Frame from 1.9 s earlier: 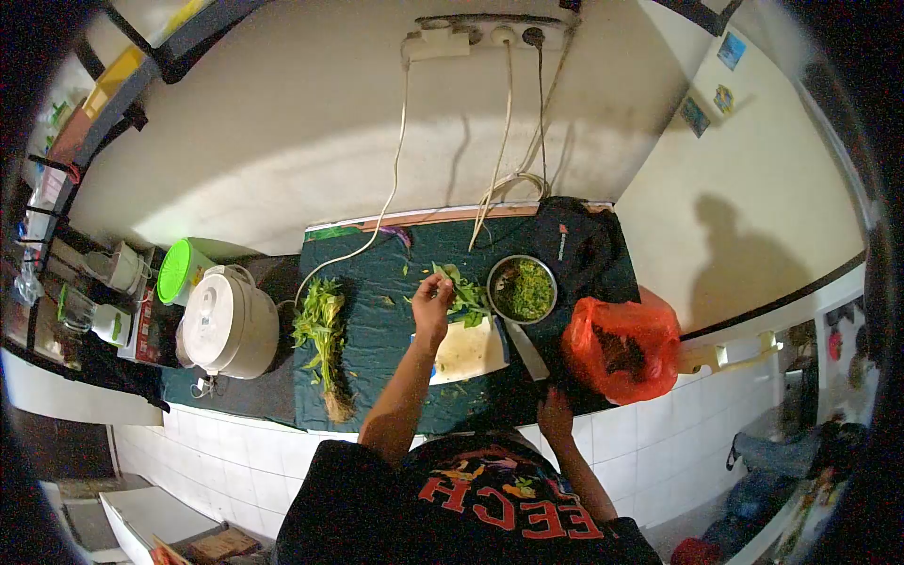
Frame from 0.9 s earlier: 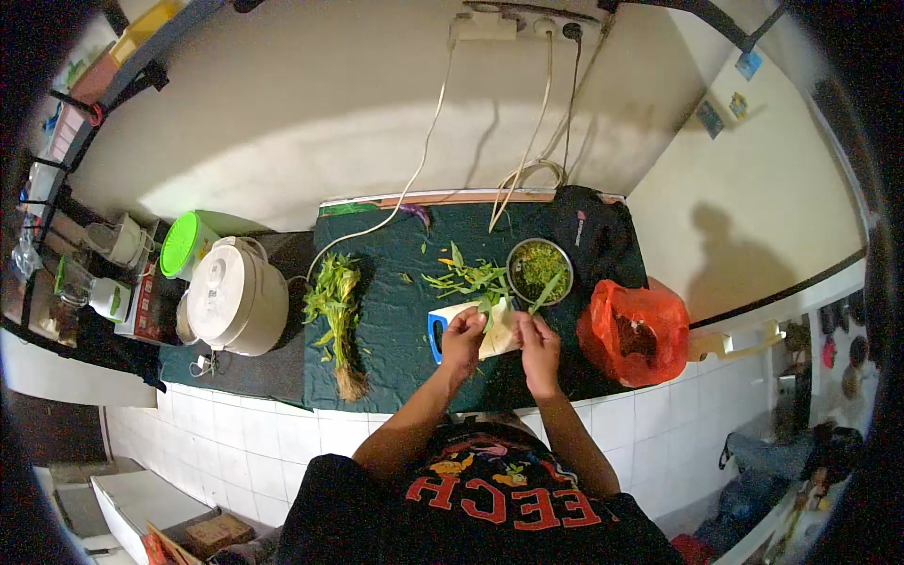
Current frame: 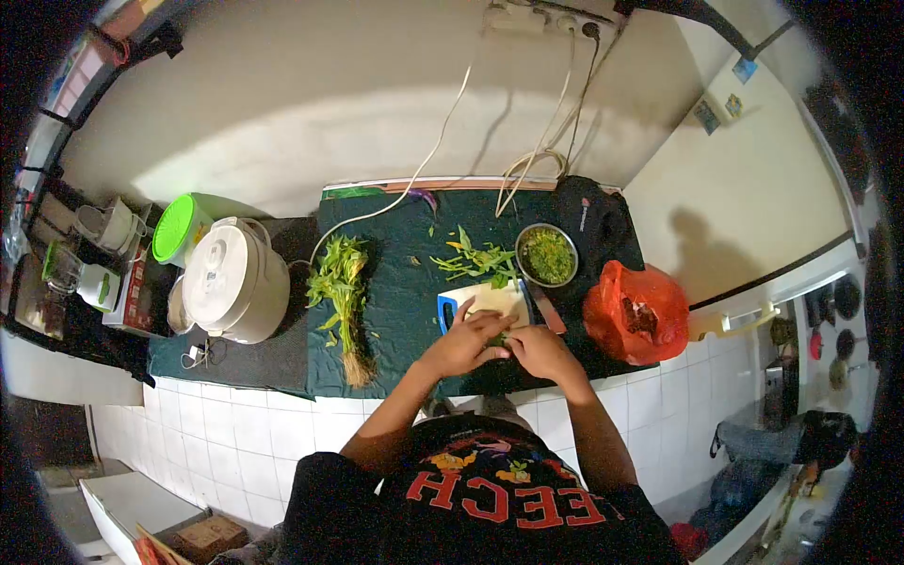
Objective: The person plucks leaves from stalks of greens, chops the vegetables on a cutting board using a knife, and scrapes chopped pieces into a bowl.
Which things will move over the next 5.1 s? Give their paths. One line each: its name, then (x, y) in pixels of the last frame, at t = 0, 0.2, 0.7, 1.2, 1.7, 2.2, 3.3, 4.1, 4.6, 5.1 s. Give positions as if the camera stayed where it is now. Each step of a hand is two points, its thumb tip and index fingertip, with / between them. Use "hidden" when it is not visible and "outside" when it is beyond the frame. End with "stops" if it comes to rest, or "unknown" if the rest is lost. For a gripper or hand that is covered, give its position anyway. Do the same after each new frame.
small bunch of green leaves: (499, 339) (507, 342) (502, 352) (492, 343) (511, 320) (528, 299) (540, 312) (507, 308) (532, 314) (545, 328)
left hand: (504, 353)/(514, 318) (501, 355)/(511, 331) (494, 362)/(494, 351) (489, 348)/(493, 337) (501, 329)/(499, 323) (515, 289)/(520, 276) (538, 312)/(519, 265) (511, 310)/(508, 310) (536, 323)/(528, 310) (546, 330)/(540, 330)
right hand: (512, 340)/(517, 344) (515, 343)/(521, 348) (508, 345)/(516, 350) (502, 355)/(505, 340) (530, 321)/(534, 319) (540, 312)/(544, 303) (550, 320)/(543, 308) (527, 319)/(517, 299) (552, 312)/(545, 302) (559, 334)/(552, 319)

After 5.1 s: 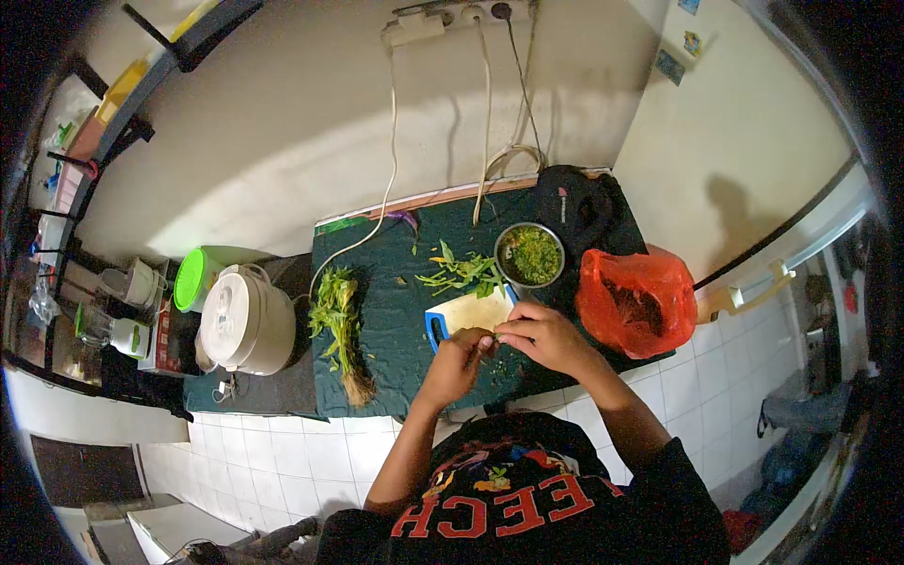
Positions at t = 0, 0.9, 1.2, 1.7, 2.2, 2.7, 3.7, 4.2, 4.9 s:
kitchen knife with black handle: (536, 310) (536, 310) (536, 310) (536, 310) (528, 349) (518, 346) (491, 339) (488, 337) (488, 346)
small bunch of green leaves: (493, 338) (508, 331) (512, 336) (475, 312) (470, 313) (476, 325) stops
left hand: (493, 340)/(492, 339) (503, 345)/(508, 318) (507, 348)/(506, 330) (486, 322)/(483, 313) (470, 321)/(469, 308) (474, 333)/(476, 325) (476, 336)/(476, 330) (475, 336)/(475, 329) (473, 332)/(468, 329)
right hand: (509, 342)/(499, 327) (516, 334)/(515, 325) (517, 335)/(517, 336) (563, 359)/(575, 344) (543, 370)/(559, 368) (517, 360)/(529, 353) (498, 371)/(509, 363) (493, 370)/(505, 367) (491, 378)/(503, 371)

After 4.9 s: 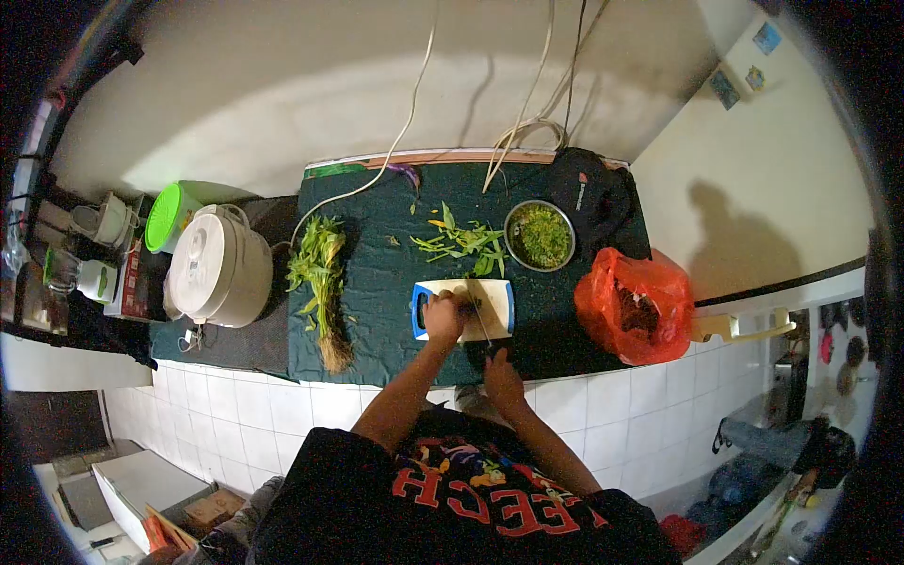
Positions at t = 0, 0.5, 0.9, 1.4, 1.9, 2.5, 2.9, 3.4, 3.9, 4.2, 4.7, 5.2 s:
kitchen knife with black handle: (483, 328) (478, 318) (477, 318) (473, 313) (471, 308) (470, 317) (472, 319) (468, 321) (463, 309) stops
left hand: (467, 309)/(463, 304) (466, 316)/(466, 310) (466, 315)/(466, 309) (462, 313)/(462, 306) (460, 313)/(455, 306) (458, 323)/(459, 316) (456, 323)/(460, 312) (451, 310)/(447, 307) (454, 319)/(453, 313) (457, 319)/(457, 313) (455, 314)/(456, 307) (451, 310)/(450, 305)
right hand: (483, 363)/(496, 356) (485, 352)/(497, 352) (479, 357)/(493, 355) (478, 346)/(493, 342) (474, 342)/(488, 340) (475, 355)/(487, 354) (477, 357)/(489, 359) (472, 351)/(485, 351) stops

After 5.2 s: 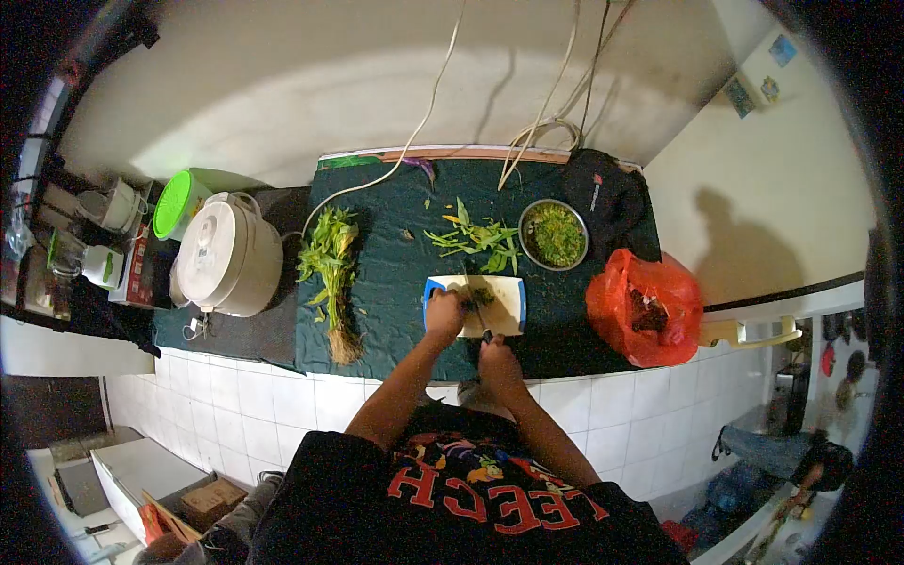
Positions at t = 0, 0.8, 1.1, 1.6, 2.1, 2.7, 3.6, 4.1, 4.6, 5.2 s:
left hand: (463, 305)/(463, 300) (466, 307)/(464, 303) (467, 313)/(466, 305) (463, 313)/(460, 307) (459, 314)/(460, 306) (459, 316)/(462, 311) (456, 320)/(457, 318) stops
right hand: (482, 343)/(494, 342) (480, 339)/(494, 336) (478, 345)/(491, 346) (478, 340)/(491, 339) (474, 338)/(488, 335) (473, 345)/(487, 343) (470, 341)/(483, 342) (470, 342)/(482, 343) (462, 348)/(476, 353) (461, 346)/(469, 355)

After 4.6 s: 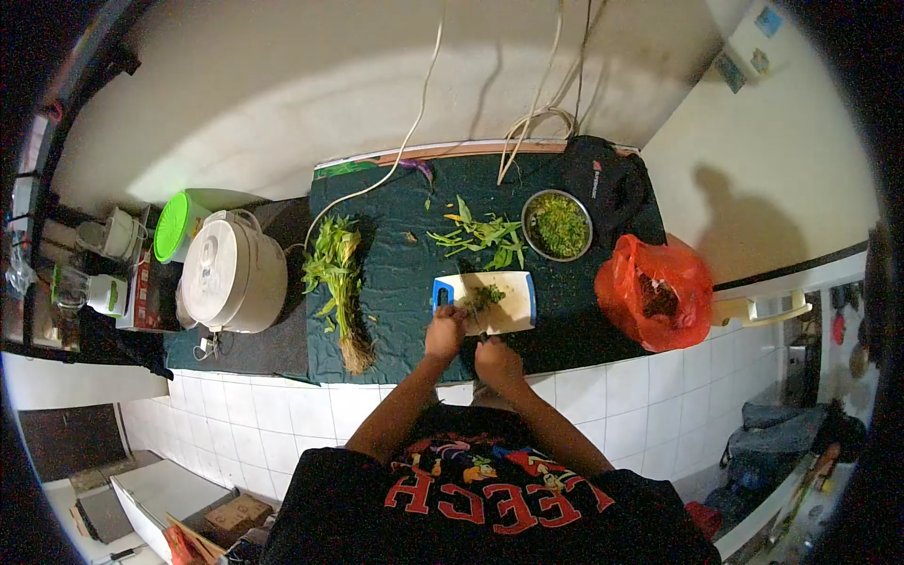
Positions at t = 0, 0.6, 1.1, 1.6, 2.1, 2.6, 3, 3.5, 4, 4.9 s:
kitchen knife with black handle: (475, 311) (468, 308) (463, 307) (458, 312) (461, 318) (459, 315) (472, 336) (524, 329) (537, 322) (583, 332)
left hand: (462, 322)/(465, 314) (463, 322)/(462, 315) (459, 316)/(453, 303) (456, 316)/(451, 306) (454, 326)/(454, 317) (453, 337)/(454, 314) (428, 313)/(428, 307) (461, 328)/(458, 315) (461, 296)/(463, 280) (506, 297)/(512, 286)
right hand: (475, 347)/(489, 351) (474, 345)/(482, 354) (472, 340)/(483, 345) (466, 352)/(479, 351) (468, 351)/(481, 354) (471, 346)/(484, 347) (481, 367)/(494, 365) (511, 367)/(524, 363) (515, 358)/(525, 356) (580, 377)/(590, 370)

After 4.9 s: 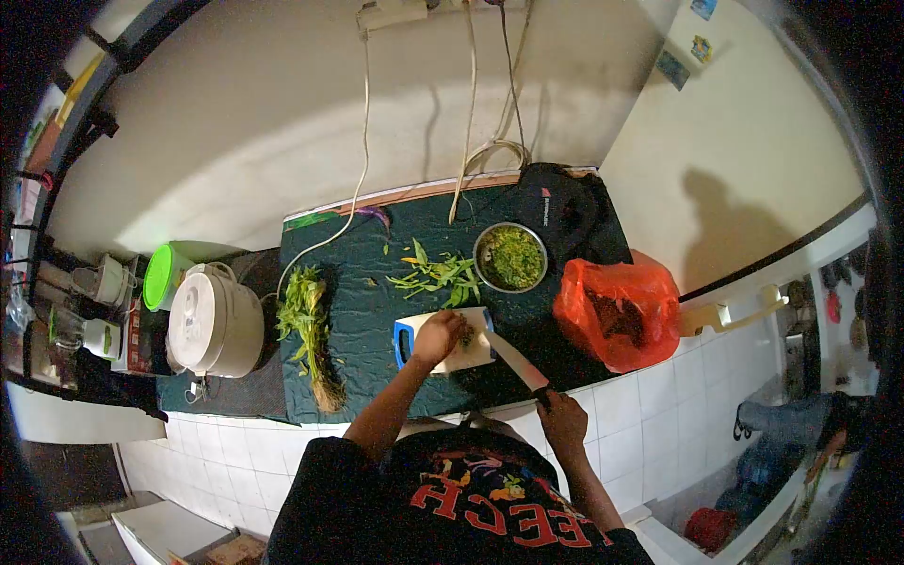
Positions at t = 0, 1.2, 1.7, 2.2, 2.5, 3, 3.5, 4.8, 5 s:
kitchen knife with black handle: (518, 364) (510, 323) (489, 324) stops
small sprig of green leaves: hidden (423, 267) (457, 323) (454, 336) (454, 347) (460, 343) (461, 362) (457, 354) (454, 354)
left hand: (459, 334)/(465, 323) (436, 281)/(430, 274) (445, 331)/(443, 317) (446, 344)/(447, 336) (448, 351)/(451, 343) (450, 349)/(454, 345) (451, 367)/(446, 351) (451, 363)/(445, 344) (455, 367)/(454, 349)
right hand: (540, 406)/(550, 398) (528, 374)/(538, 360) (459, 301)/(456, 312) (449, 324)/(454, 317) (461, 355)/(456, 345) (466, 360)/(460, 347) (474, 364)/(454, 353) (468, 362)/(468, 356) (468, 361)/(470, 351)

